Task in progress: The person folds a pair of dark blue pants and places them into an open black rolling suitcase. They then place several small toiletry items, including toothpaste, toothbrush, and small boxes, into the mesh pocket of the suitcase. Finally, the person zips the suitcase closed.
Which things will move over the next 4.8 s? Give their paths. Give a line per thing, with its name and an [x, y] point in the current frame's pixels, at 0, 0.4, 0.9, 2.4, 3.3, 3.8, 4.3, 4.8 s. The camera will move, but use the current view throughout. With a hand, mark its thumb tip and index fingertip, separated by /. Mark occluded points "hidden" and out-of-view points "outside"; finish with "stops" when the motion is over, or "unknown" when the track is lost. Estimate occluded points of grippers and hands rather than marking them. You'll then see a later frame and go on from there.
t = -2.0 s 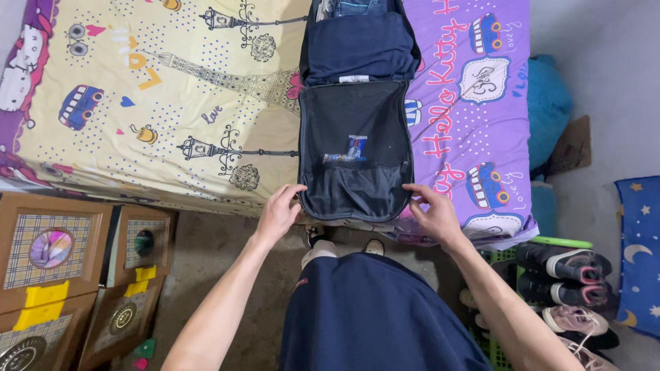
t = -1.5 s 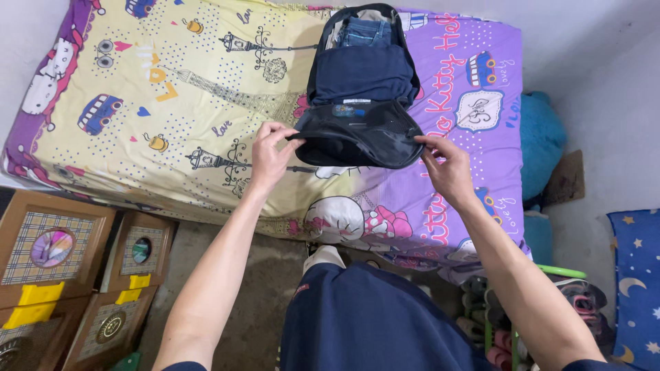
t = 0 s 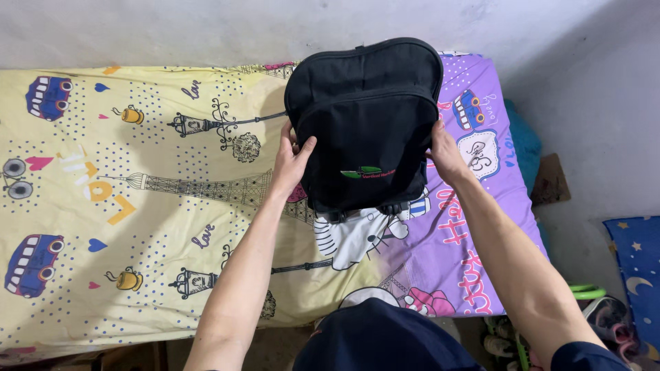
black rolling suitcase: [363, 129] [359, 119] [355, 128] [370, 117] [365, 119] [359, 120] stops
left hand: [314, 140]/[295, 121] [310, 123]/[288, 101] [310, 129]/[294, 115] [411, 165]/[413, 148] [405, 181]/[406, 172] [404, 177]/[403, 170] [404, 179]/[404, 168] [414, 166]/[409, 157]
right hand: [436, 122]/[419, 132] [405, 113]/[415, 109] [395, 118]/[403, 118] [419, 179]/[420, 158] [407, 178]/[410, 181] [412, 181]/[412, 181] [423, 167]/[425, 166] [428, 167]/[425, 163]

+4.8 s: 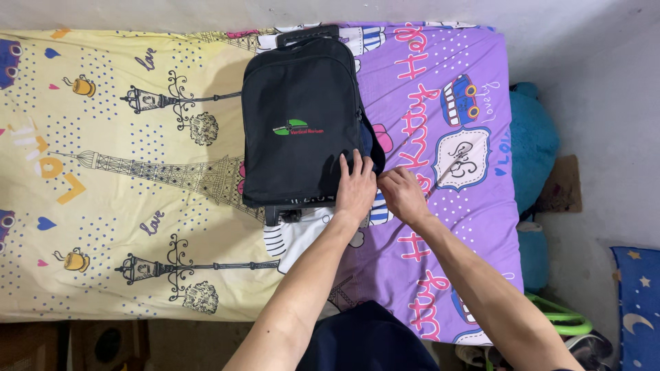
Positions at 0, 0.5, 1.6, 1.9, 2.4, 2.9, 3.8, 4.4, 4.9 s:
left hand: [368, 183]/[365, 171] [369, 189]/[365, 178] [368, 185]/[367, 178] [368, 185]/[367, 178] [368, 182]/[365, 181] [371, 180]/[367, 174] [374, 187]/[371, 171] [264, 178]/[242, 164] [263, 191]/[235, 174]
right hand: [381, 188]/[378, 185] [379, 189]/[374, 184] [380, 180]/[380, 172] [380, 174]/[381, 169] [379, 177]/[380, 171] [380, 174]/[379, 168] [376, 129]/[380, 127] [350, 179]/[370, 182] [361, 187]/[371, 194]

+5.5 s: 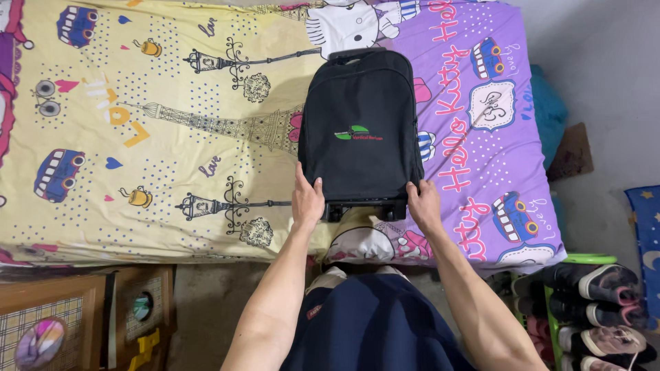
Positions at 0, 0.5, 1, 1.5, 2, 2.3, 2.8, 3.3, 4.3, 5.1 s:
black rolling suitcase: [361, 131] [359, 173] [365, 173] [362, 174] [358, 168] [362, 165] [363, 160] stops
left hand: [319, 178]/[296, 161] [314, 222]/[292, 206] [371, 194]/[363, 168] [411, 189]/[412, 182] [407, 176]/[410, 164] [415, 187]/[408, 176] [413, 181]/[407, 167] [413, 155]/[408, 144] [388, 129]/[397, 119] [406, 141]/[396, 128]
right hand: [409, 183]/[416, 192] [404, 224]/[412, 233] [425, 193]/[429, 185] [414, 191]/[419, 185] [415, 184]/[416, 181] [420, 176]/[420, 175] [420, 168]/[422, 167] [412, 145]/[412, 144] [399, 131]/[396, 135] [411, 150]/[406, 142]

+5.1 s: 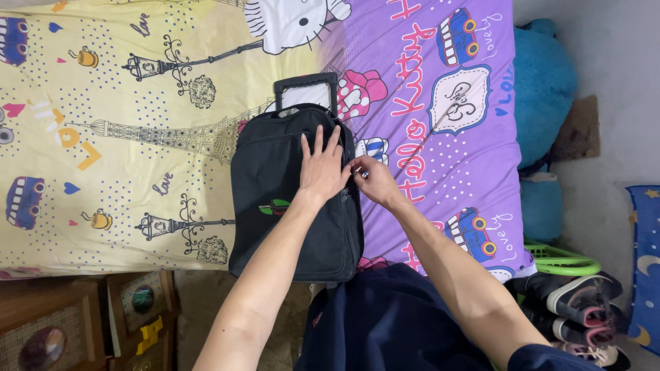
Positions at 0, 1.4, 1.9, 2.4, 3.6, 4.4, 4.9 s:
left hand: [346, 167]/[335, 151] [345, 176]/[337, 164] [319, 129]/[338, 118] [327, 119]/[315, 103] [336, 104]/[331, 106] [303, 92]/[298, 98] [253, 137]/[229, 136]
right hand: [356, 174]/[352, 164] [355, 139]/[348, 134] [357, 134]/[350, 128] [355, 132]/[349, 126] [341, 135]/[348, 138] [325, 115]/[336, 115] [342, 136]/[354, 147]

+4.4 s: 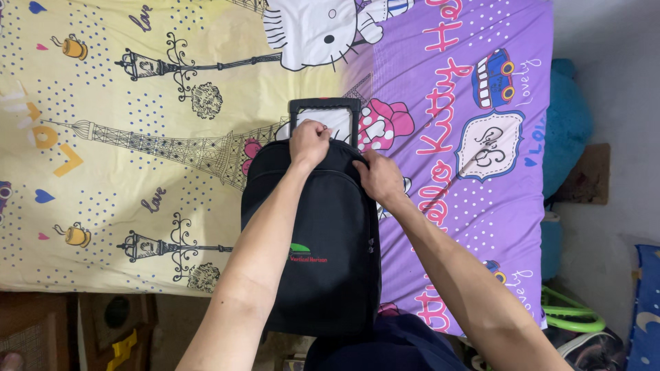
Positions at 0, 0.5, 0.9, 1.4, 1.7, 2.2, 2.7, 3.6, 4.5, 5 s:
black rolling suitcase: [311, 235] [314, 237] [313, 238] [317, 244] [345, 243] [370, 225] [368, 229] [372, 228] [368, 227] [366, 226]
left hand: [331, 131]/[324, 136] [273, 177]/[243, 169] [263, 207]/[243, 185] [270, 205]/[244, 184] [300, 201]/[275, 178] [315, 190]/[293, 171] [364, 127]/[374, 114] [376, 119]/[370, 124] [343, 114]/[337, 122] [327, 120]/[326, 131]
right hand: [355, 162]/[365, 161] [373, 191]/[382, 200] [369, 206]/[380, 217] [385, 210]/[392, 221] [418, 211]/[425, 223] [432, 185]/[447, 196] [392, 136]/[393, 119] [388, 128]/[390, 121] [352, 132]/[352, 122] [353, 128]/[355, 119]

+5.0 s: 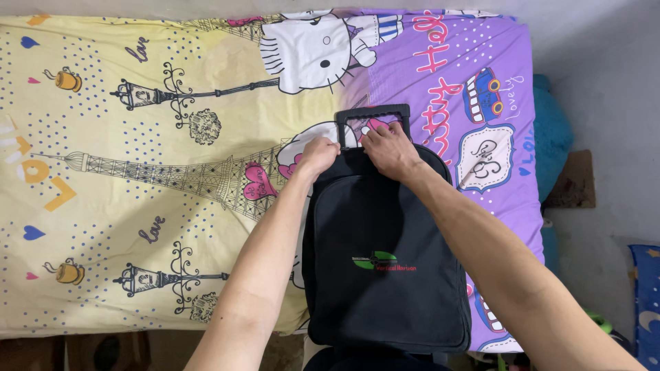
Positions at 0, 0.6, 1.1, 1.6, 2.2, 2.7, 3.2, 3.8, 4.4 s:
left hand: [339, 145]/[337, 155] [314, 162]/[318, 170] [312, 159]/[315, 173] [308, 165]/[311, 174] [304, 187]/[311, 192] [309, 195]/[315, 194] [310, 198]/[316, 198] [314, 216]/[319, 220] [314, 226]/[319, 234]
right hand: [368, 151]/[370, 143] [369, 151]/[367, 142] [332, 158]/[329, 154] [338, 154]/[334, 152] [338, 153]/[335, 151] [333, 153]/[325, 148] [318, 185]/[320, 184] [322, 179]/[320, 178] [328, 169]/[322, 171]

